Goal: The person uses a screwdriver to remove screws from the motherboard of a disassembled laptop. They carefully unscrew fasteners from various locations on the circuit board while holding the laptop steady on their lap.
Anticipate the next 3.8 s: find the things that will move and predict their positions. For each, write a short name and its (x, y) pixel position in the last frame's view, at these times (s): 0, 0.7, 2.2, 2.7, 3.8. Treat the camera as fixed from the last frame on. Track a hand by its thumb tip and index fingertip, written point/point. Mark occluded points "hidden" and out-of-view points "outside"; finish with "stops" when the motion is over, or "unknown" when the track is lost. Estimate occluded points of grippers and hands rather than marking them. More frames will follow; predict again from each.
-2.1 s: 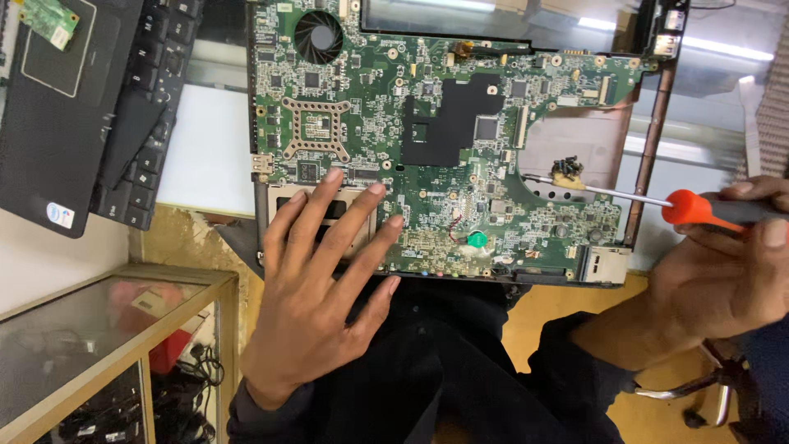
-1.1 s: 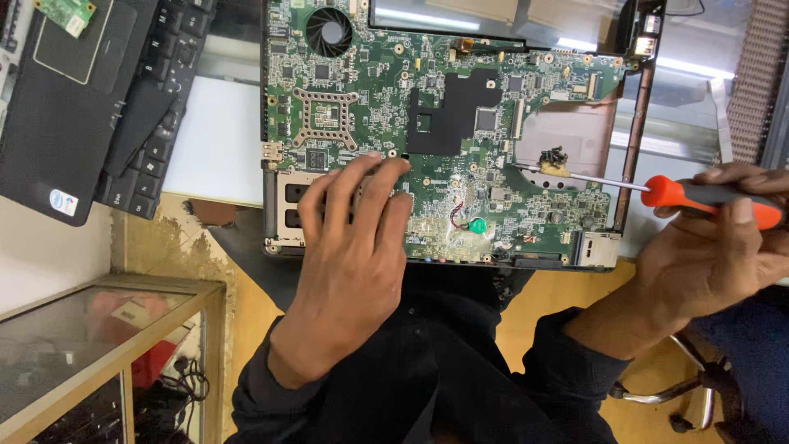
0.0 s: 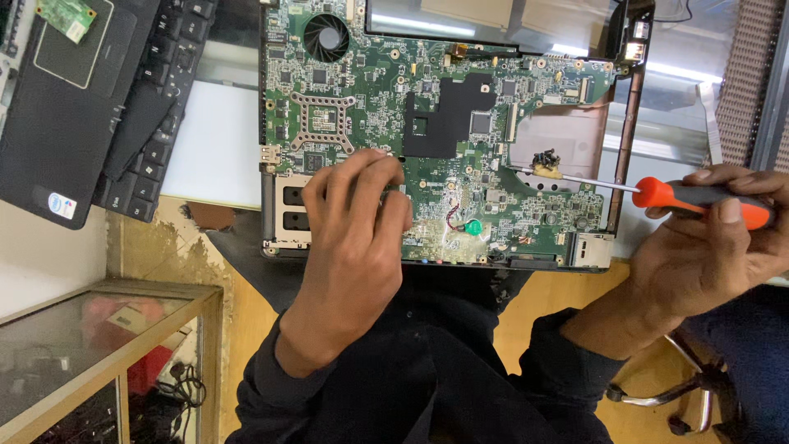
orange and black screwdriver: (651, 192) (654, 194) (700, 189) (694, 189) (629, 242)
left hand: (395, 200)/(400, 221) (398, 285)/(412, 272) (547, 288)/(542, 187) (550, 288)/(544, 191) (432, 268)/(446, 236)
right hand: (726, 209)/(746, 200) (731, 208)/(742, 203) (773, 212)/outside (768, 213)/(786, 208) (705, 263)/outside

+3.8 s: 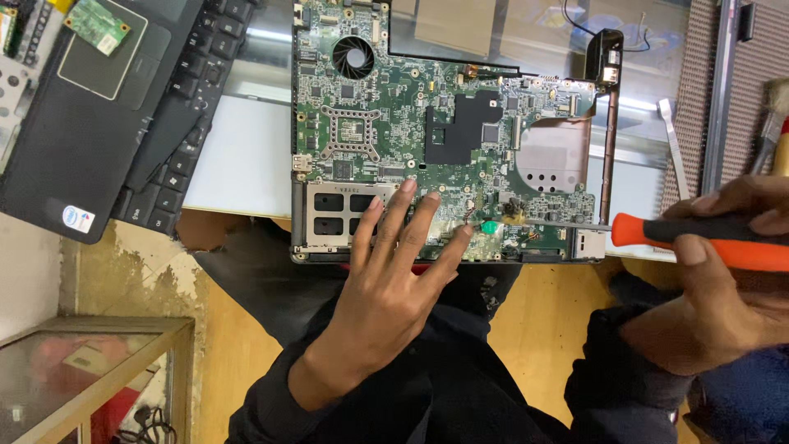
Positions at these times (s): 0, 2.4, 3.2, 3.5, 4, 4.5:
orange and black screwdriver: (626, 229) (571, 225) (675, 215) (671, 209) (682, 171) (671, 165)
left hand: (455, 264)/(470, 233) (564, 242)/(553, 234) (482, 222)/(479, 216) (477, 216)/(484, 211) (479, 211)/(481, 213) (487, 209)/(472, 225)
right hand: (692, 241)/(759, 244) (668, 287)/(658, 182) (784, 223)/outside (778, 208)/outside outside/(785, 131) (774, 145)/(777, 122)

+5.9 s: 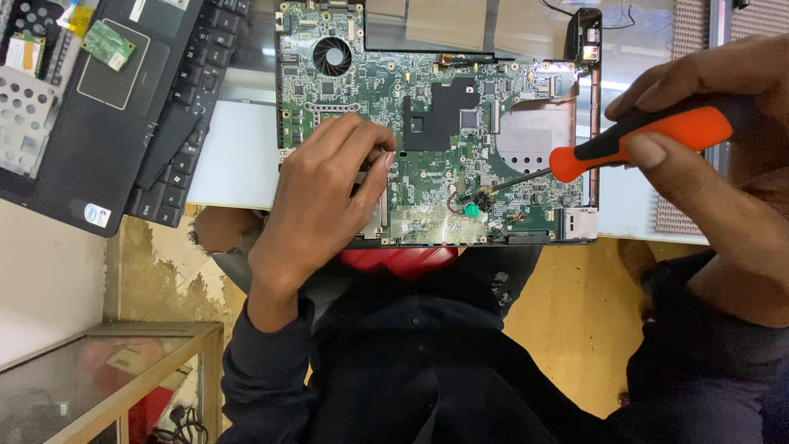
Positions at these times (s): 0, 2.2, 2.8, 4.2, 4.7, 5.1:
orange and black screwdriver: (566, 164) hidden (560, 195) (562, 195) (559, 193) (585, 182)
left hand: (388, 159)/(390, 156) (533, 216)/(523, 200) (551, 212)/(554, 196) (439, 191)/(448, 185) (439, 192)/(448, 185) (444, 191)/(451, 165)

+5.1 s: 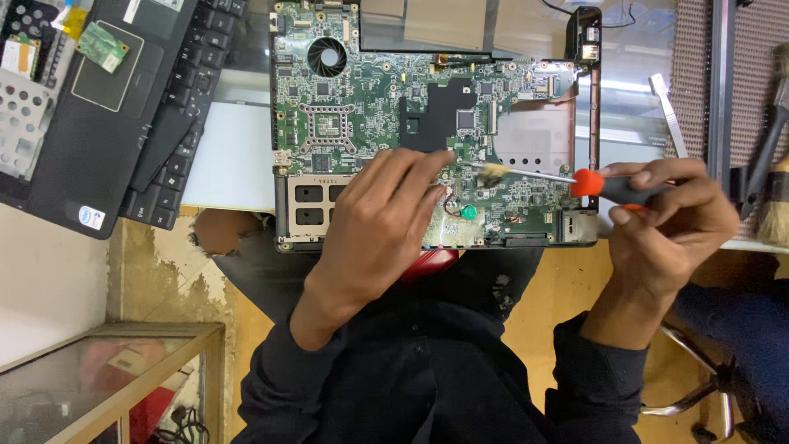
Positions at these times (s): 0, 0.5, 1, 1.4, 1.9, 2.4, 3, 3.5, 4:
orange and black screwdriver: (587, 183) (601, 179) (601, 181) (605, 179) (606, 176) (603, 178) (606, 178) (605, 178) (643, 200)
left hand: (442, 192)/(449, 166) (439, 205)/(455, 201) (459, 200)/(458, 202) (447, 203)/(461, 189) (457, 182)/(445, 196) (449, 182)/(448, 190) (451, 201)/(466, 200) (459, 185)/(442, 193) (418, 231)/(452, 192)
right hand: (615, 213)/(648, 222) (636, 215)/(671, 219) (637, 215)/(670, 221) (642, 215)/(676, 218) (641, 213)/(677, 217) (644, 216)/(675, 217) (644, 218)/(678, 219) (641, 217)/(678, 219) (676, 228)/(713, 227)

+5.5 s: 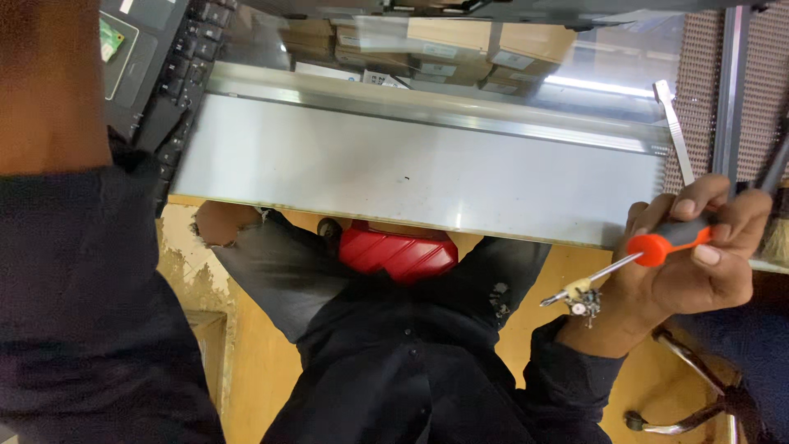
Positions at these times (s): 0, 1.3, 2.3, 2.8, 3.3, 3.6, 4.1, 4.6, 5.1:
orange and black screwdriver: (646, 249) (606, 254) (590, 259) (586, 263) (586, 260) (593, 288) (661, 316) (664, 270) (685, 234)
laptop base with green motherboard: (481, 10) (485, 14) hidden (643, 52) (508, 57) (413, 61) (429, 144) stops
left hand: (152, 58)/(139, 42) (169, 62)/(171, 53) unknown
right hand: (701, 255)/(721, 242) (673, 233)/(688, 227) (654, 242)/(665, 221) (646, 242)/(654, 221) (639, 238)/(650, 214) (650, 259)/(651, 248) (717, 274)/(722, 267) (717, 215)/(712, 212) (771, 241)/(764, 210)

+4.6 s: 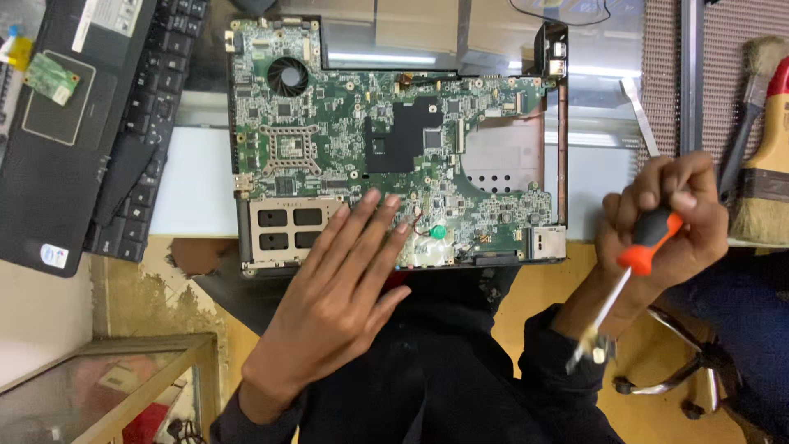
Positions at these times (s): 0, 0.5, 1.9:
orange and black screwdriver: (636, 259) (653, 222) (614, 213)
left hand: (411, 288)/(406, 227) (370, 269)/(376, 248) (357, 245)/(365, 230)
right hand: (679, 205)/(675, 200) (728, 224)/(720, 194) (700, 226)/(662, 203)

